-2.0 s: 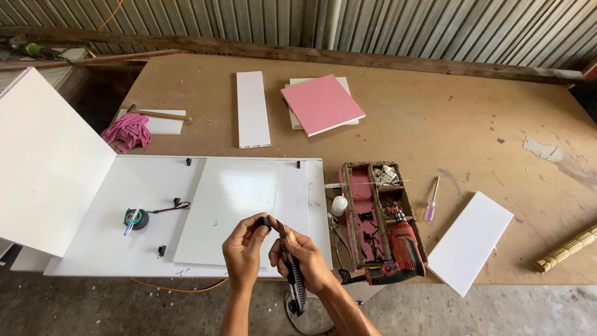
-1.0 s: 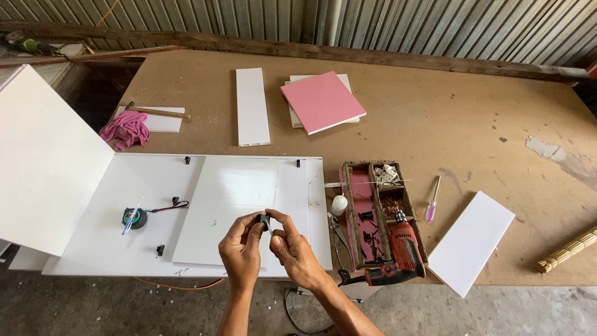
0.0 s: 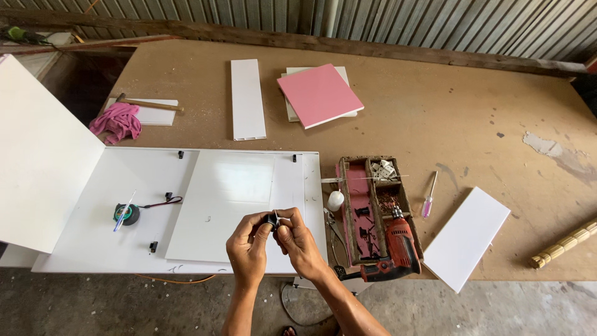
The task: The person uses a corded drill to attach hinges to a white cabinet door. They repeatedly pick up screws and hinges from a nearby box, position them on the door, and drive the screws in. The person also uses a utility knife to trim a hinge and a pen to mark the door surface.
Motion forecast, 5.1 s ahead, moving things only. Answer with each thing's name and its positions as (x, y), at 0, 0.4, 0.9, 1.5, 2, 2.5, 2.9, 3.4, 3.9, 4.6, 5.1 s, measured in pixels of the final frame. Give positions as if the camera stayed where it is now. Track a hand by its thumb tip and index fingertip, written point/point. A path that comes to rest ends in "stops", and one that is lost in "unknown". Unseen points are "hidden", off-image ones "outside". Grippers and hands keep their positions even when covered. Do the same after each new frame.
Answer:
red corded drill: (399, 249) (399, 249) (399, 249) (399, 249) (399, 249) (404, 245) (409, 254) (389, 253) (361, 245) (320, 182) (316, 183)
utility knife: (283, 229) (351, 244) (448, 229) (432, 227) (434, 215) stops
small black hinge: (271, 219) (269, 227) (289, 225) (292, 198) (293, 197) (298, 201) (299, 199) stops
left hand: (267, 226)/(271, 220) (268, 231)/(270, 228) (293, 226)/(290, 227) (297, 202)/(292, 201) (294, 192)/(289, 202) (302, 200)/(292, 199) (304, 197)/(294, 200) (300, 196)/(301, 196) stops
right hand: (282, 233)/(273, 226) (361, 204)/(354, 199) (457, 237)/(453, 229) (434, 218)/(446, 216) unknown

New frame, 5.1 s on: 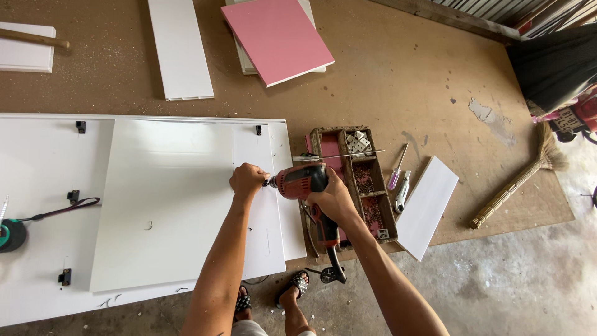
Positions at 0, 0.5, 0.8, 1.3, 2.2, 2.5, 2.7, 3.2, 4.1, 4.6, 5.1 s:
red corded drill: (304, 184) (297, 181) (283, 175) (282, 175) (264, 178) (267, 177) (267, 177) (268, 176) (270, 176) (280, 176) (281, 178)
left hand: (266, 180)/(268, 180) (265, 181)/(267, 181) (261, 180)/(263, 184) (260, 181)/(261, 184) (251, 177)/(254, 183) (249, 178)/(254, 185) (250, 177)/(254, 184) (255, 177)/(256, 186) (259, 178)/(255, 187) (264, 178)/(262, 186) (262, 180)/(262, 187)
right hand: (300, 210)/(312, 180) (297, 203)/(308, 174) (287, 198)/(292, 164) (285, 190)/(291, 164) (274, 198)/(272, 176) (278, 195)/(275, 173) (278, 195)/(275, 173) (276, 193)/(275, 167) (283, 194)/(276, 170) (291, 190)/(283, 167) (296, 191)/(283, 168)

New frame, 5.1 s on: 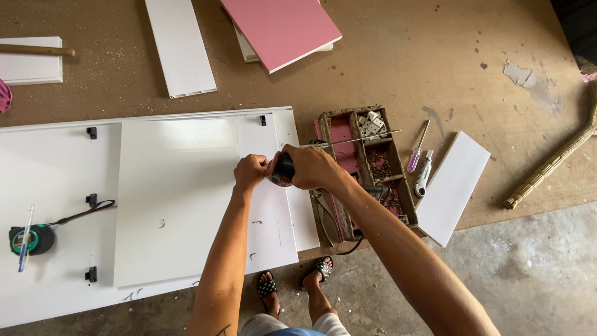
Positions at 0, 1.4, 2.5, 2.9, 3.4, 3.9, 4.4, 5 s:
red corded drill: (283, 169) (429, 229) (445, 196) (433, 199) (404, 237) (377, 277) (342, 188) (304, 152)
small screw: hidden hidden hidden hidden (325, 196) (310, 232) (275, 175) (267, 167)
left hand: (269, 171)/(269, 177) (277, 172)/(269, 171) (387, 198)/(389, 199) (362, 174)/(370, 177) (322, 193)/(325, 201) (310, 228)/(311, 234) (281, 178)/(266, 173) (278, 173)/(270, 174)
right hand: (299, 182)/(285, 158) (437, 256)/(426, 241) (460, 220)/(433, 211) (449, 233)/(437, 207) (415, 270)/(413, 237) (383, 310)/(396, 278) (341, 222)/(351, 184) (308, 180)/(314, 144)

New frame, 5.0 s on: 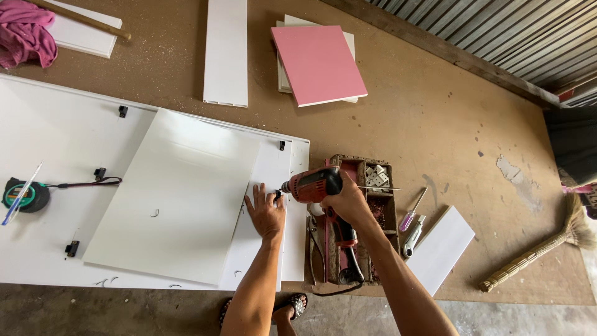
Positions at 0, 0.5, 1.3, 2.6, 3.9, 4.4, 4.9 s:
red corded drill: (317, 186) (309, 182) (292, 178) (307, 177) hidden hidden (463, 305)
left hand: (283, 198)/(275, 197) (282, 199)/(275, 198) (278, 201)/(274, 197) (279, 201)/(277, 199) (363, 264)/(360, 259) (366, 260)/(361, 259) (405, 247)/(404, 246)
right hand: (315, 213)/(327, 181) (308, 205)/(321, 174) (302, 202)/(305, 169) (320, 190)/(313, 159) unknown

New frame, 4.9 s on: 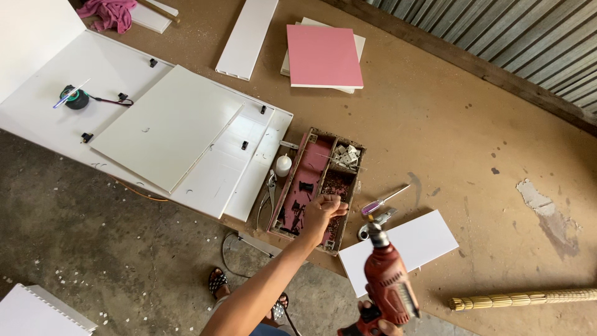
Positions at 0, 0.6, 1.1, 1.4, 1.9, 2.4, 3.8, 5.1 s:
red corded drill: (389, 283) (352, 263) (361, 268) (368, 271) (388, 281) (301, 229) (176, 144) (178, 141)
small screw: hidden (311, 195) (325, 195) (343, 194) (367, 207) (275, 175) (162, 90) hidden
left hand: (340, 207)/(339, 207) (313, 188)/(313, 192) (329, 194)/(330, 194) (327, 185)/(335, 183) (292, 209)/(298, 201) (213, 221)/(219, 222) (111, 171)/(116, 171) (85, 119)/(87, 120)
right hand: (377, 325)/(378, 291) (349, 298)/(358, 270) (353, 306)/(365, 276) (363, 312)/(370, 282) (383, 317)/(388, 293) (298, 262)/(293, 242) (165, 170)/(162, 171) (260, 239)/(271, 226)

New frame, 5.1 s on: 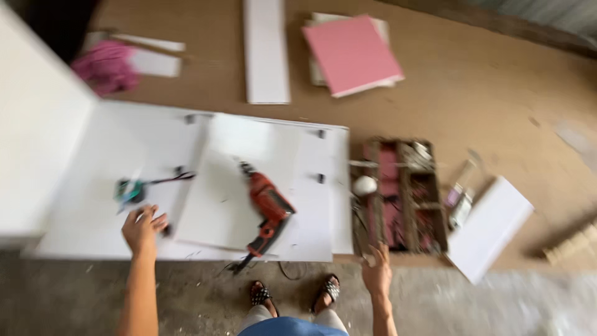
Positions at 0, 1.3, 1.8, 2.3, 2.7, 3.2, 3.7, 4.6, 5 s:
utility knife: (461, 209) (449, 210) (450, 240) (479, 229) (483, 229) (489, 208) (474, 196) (521, 215) (528, 224)
small black hinge: hidden (394, 184) (426, 173) (445, 176) (462, 181) (474, 184) (474, 182) (513, 204) (552, 217)
left hand: (151, 209)/(152, 209) (394, 188)/(392, 181) (429, 179)/(423, 174) (449, 183)/(443, 178) (465, 189)/(458, 182) (478, 191)/(468, 185) (479, 187)/(471, 182) (517, 204)/(507, 204) (562, 227)/(544, 226)
right hand: (364, 261)/(369, 245) (440, 217)/(444, 208) (457, 228)/(446, 205) (491, 208)/(462, 177) (493, 207)/(465, 175) (501, 211)/(474, 180) (480, 194)/(460, 178) (527, 218)/(507, 205) (534, 227)/(520, 227)

